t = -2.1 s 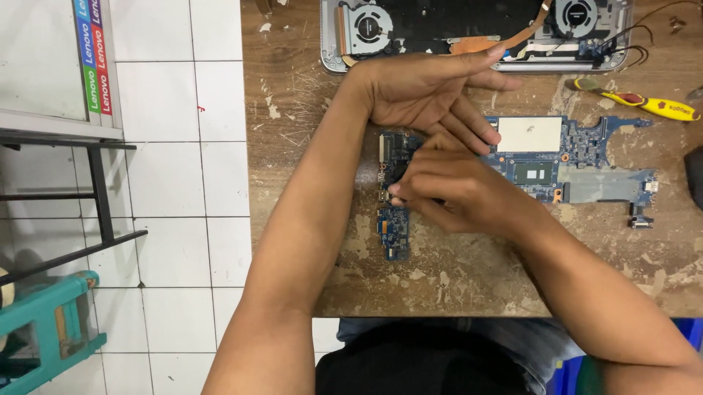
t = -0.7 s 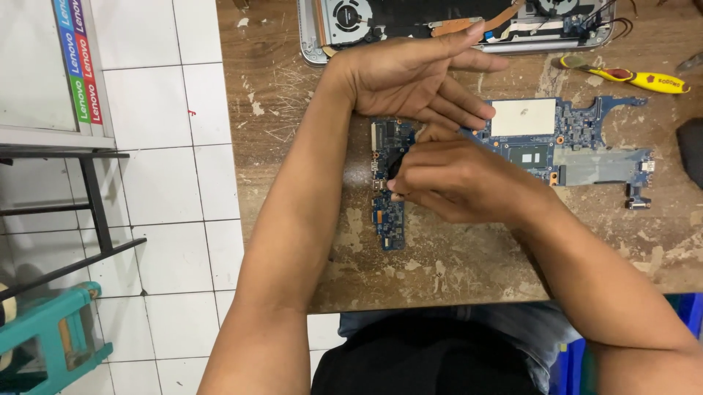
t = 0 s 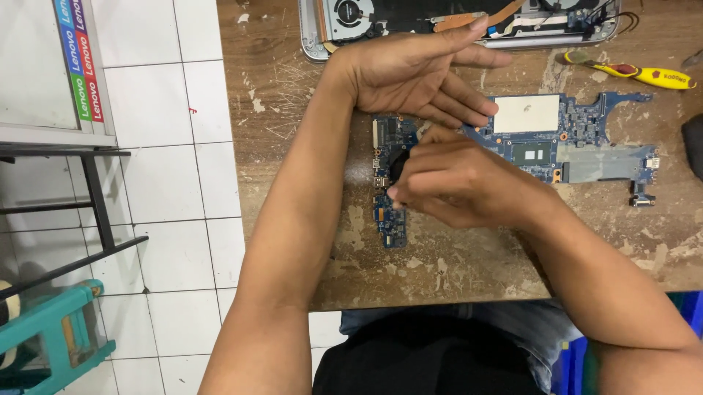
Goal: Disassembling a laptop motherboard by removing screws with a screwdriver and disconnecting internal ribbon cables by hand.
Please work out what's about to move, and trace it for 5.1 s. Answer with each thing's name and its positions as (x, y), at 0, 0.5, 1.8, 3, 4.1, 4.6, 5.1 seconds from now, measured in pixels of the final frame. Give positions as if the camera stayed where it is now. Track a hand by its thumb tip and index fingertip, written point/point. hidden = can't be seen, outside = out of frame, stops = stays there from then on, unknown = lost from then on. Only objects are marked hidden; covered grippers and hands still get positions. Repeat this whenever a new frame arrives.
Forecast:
right hand: (391, 202)/(414, 206) (406, 168)/(420, 166) (414, 184)/(438, 187) (415, 153)/(446, 167) (425, 137)/(427, 140) (405, 155)/(419, 156) (418, 167)/(442, 180)

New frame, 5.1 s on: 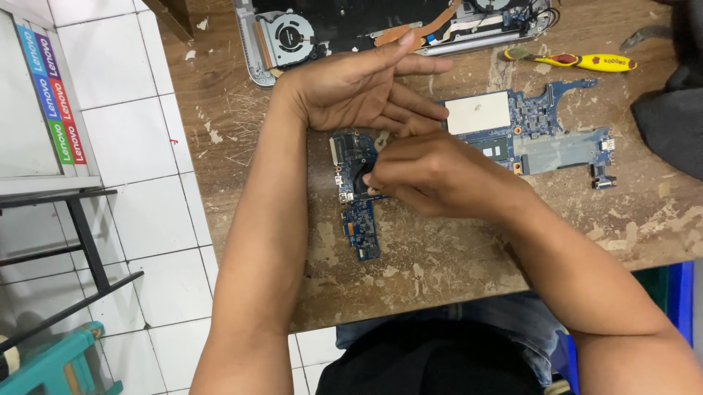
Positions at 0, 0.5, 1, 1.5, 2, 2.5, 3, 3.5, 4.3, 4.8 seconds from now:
small black brush: hidden hidden (363, 174) (364, 175) (364, 177) (391, 170) (418, 165) (442, 159) (558, 114) (587, 101)
left hand: (409, 40)/(455, 72) (408, 42)/(455, 69) (406, 41)/(453, 69) (407, 42)/(454, 68) (407, 41)/(454, 70) (411, 43)/(455, 73) (405, 48)/(453, 69) (407, 44)/(451, 71) (408, 34)/(447, 67) (420, 34)/(441, 66)
right hand: (376, 178)/(400, 188) (384, 169)/(403, 178) (371, 204)/(378, 203) (368, 197)/(412, 195) (372, 198)/(390, 201) (410, 193)/(421, 198) (451, 178)/(459, 186) (435, 172)/(438, 169) (568, 106)/(558, 72) (598, 92)/(585, 67)

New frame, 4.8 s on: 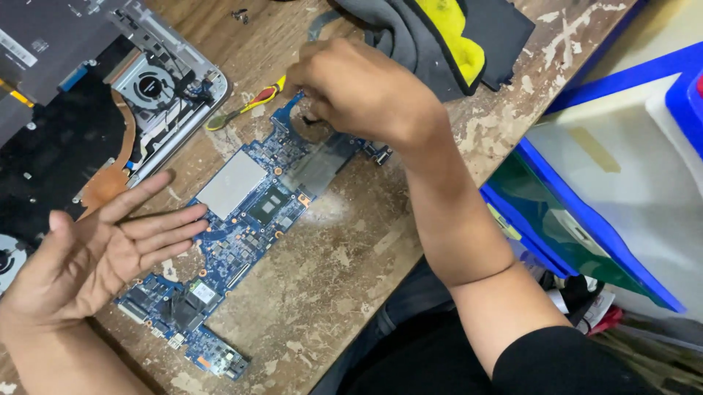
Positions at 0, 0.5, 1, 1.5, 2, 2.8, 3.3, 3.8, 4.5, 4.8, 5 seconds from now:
yellow toothbrush: (265, 94) (263, 107) (221, 202) (287, 235) (283, 239) (255, 222) (258, 255) (259, 266) (272, 192) (271, 189) (261, 193)
blue laptop motherboard: (248, 219) (248, 219) (248, 219) (248, 219) (248, 219) (248, 219) (242, 215) (242, 195) (244, 192) stops
left hand: (69, 211)/(172, 177) (70, 209)/(173, 176) (67, 217)/(168, 182) (67, 224)/(173, 178) (78, 223)/(172, 178) (115, 219)/(170, 188) (251, 283)/(213, 211) (251, 249)/(209, 203) (239, 248)/(209, 216) (237, 250)/(209, 216) (227, 246)/(213, 214)
right hand: (320, 102)/(291, 92) (269, 95)/(272, 104) (240, 194)/(217, 190) (286, 241)/(303, 223) (281, 248)/(295, 223) (251, 227)/(281, 192) (252, 270)/(272, 231) (255, 287)/(267, 248) (268, 207)/(296, 171) (269, 204)/(294, 168) (257, 206)/(279, 174)

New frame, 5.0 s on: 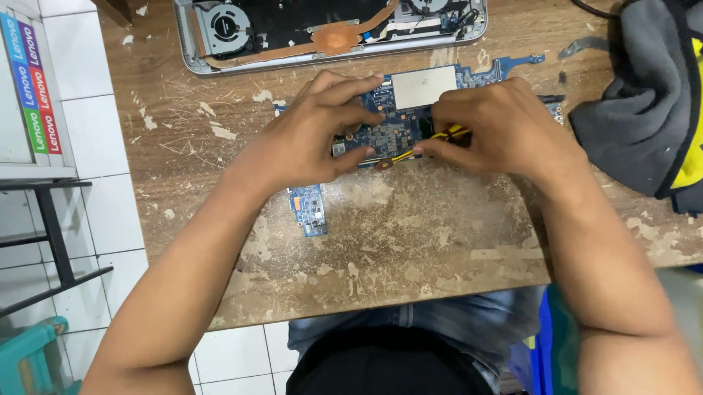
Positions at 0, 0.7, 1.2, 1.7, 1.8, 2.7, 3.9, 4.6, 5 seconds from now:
yellow toothbrush: (437, 137) (424, 142) (432, 139) (429, 140) (413, 147) (425, 142) (410, 147) (426, 136) (415, 141)
right hand: (417, 145)/(454, 135) (400, 151)/(435, 140) (410, 148)/(451, 141) (404, 147)/(448, 141) (387, 158)/(422, 145) (401, 151)/(443, 142) (384, 156)/(416, 145) (403, 151)/(436, 137) (390, 153)/(420, 137)

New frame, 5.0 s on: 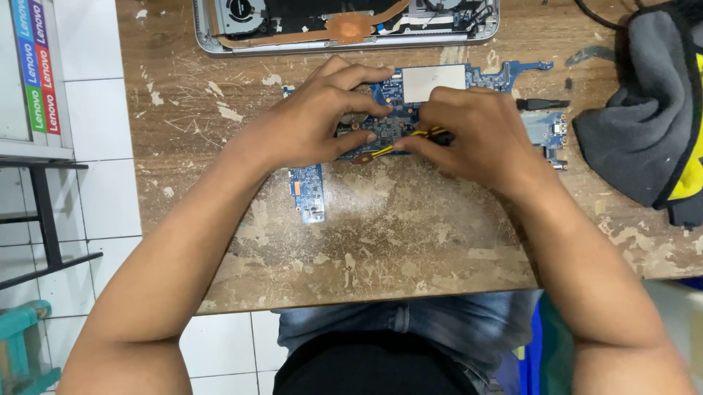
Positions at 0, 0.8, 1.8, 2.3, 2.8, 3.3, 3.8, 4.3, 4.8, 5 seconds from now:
yellow toothbrush: (420, 135) (418, 133) (437, 129) (435, 128) (433, 130) (426, 132) (435, 127) (429, 128) (437, 124) (438, 127)
right hand: (394, 146)/(425, 131) (397, 145)/(430, 131) (415, 140)/(460, 128) (413, 138)/(456, 129) (409, 139)/(449, 128) (402, 142)/(439, 130) (412, 136)/(450, 126) (405, 142)/(440, 129) (415, 138)/(446, 126) (420, 138)/(441, 124)

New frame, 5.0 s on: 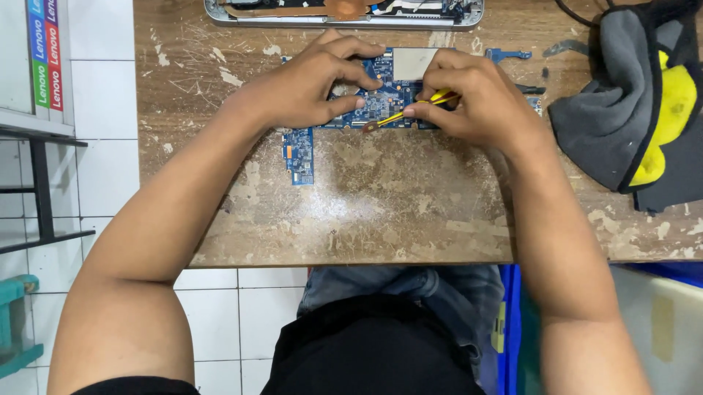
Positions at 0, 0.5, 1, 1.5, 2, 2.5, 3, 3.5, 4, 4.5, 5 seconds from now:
yellow toothbrush: (424, 104) (415, 105) (414, 107) (412, 110) (418, 105) (415, 111) (417, 110) (440, 101) (437, 100) stops
left hand: (364, 104)/(380, 90) (361, 111)/(381, 90) (362, 110)/(380, 92) (362, 109)/(381, 93) (362, 108)/(380, 91) (363, 108)/(381, 92) (363, 108)/(381, 92) (368, 118)/(382, 91) (366, 134)/(381, 91) (365, 131)/(381, 92) (367, 116)/(381, 93)
right hand: (407, 114)/(427, 101) (397, 113)/(409, 107) (399, 116)/(408, 109) (398, 115)/(410, 112) (403, 106)/(422, 108) (398, 115)/(414, 114) (399, 117)/(418, 116) (428, 100)/(448, 98) (420, 106)/(453, 96) (420, 109)/(453, 99) (417, 115)/(449, 102)

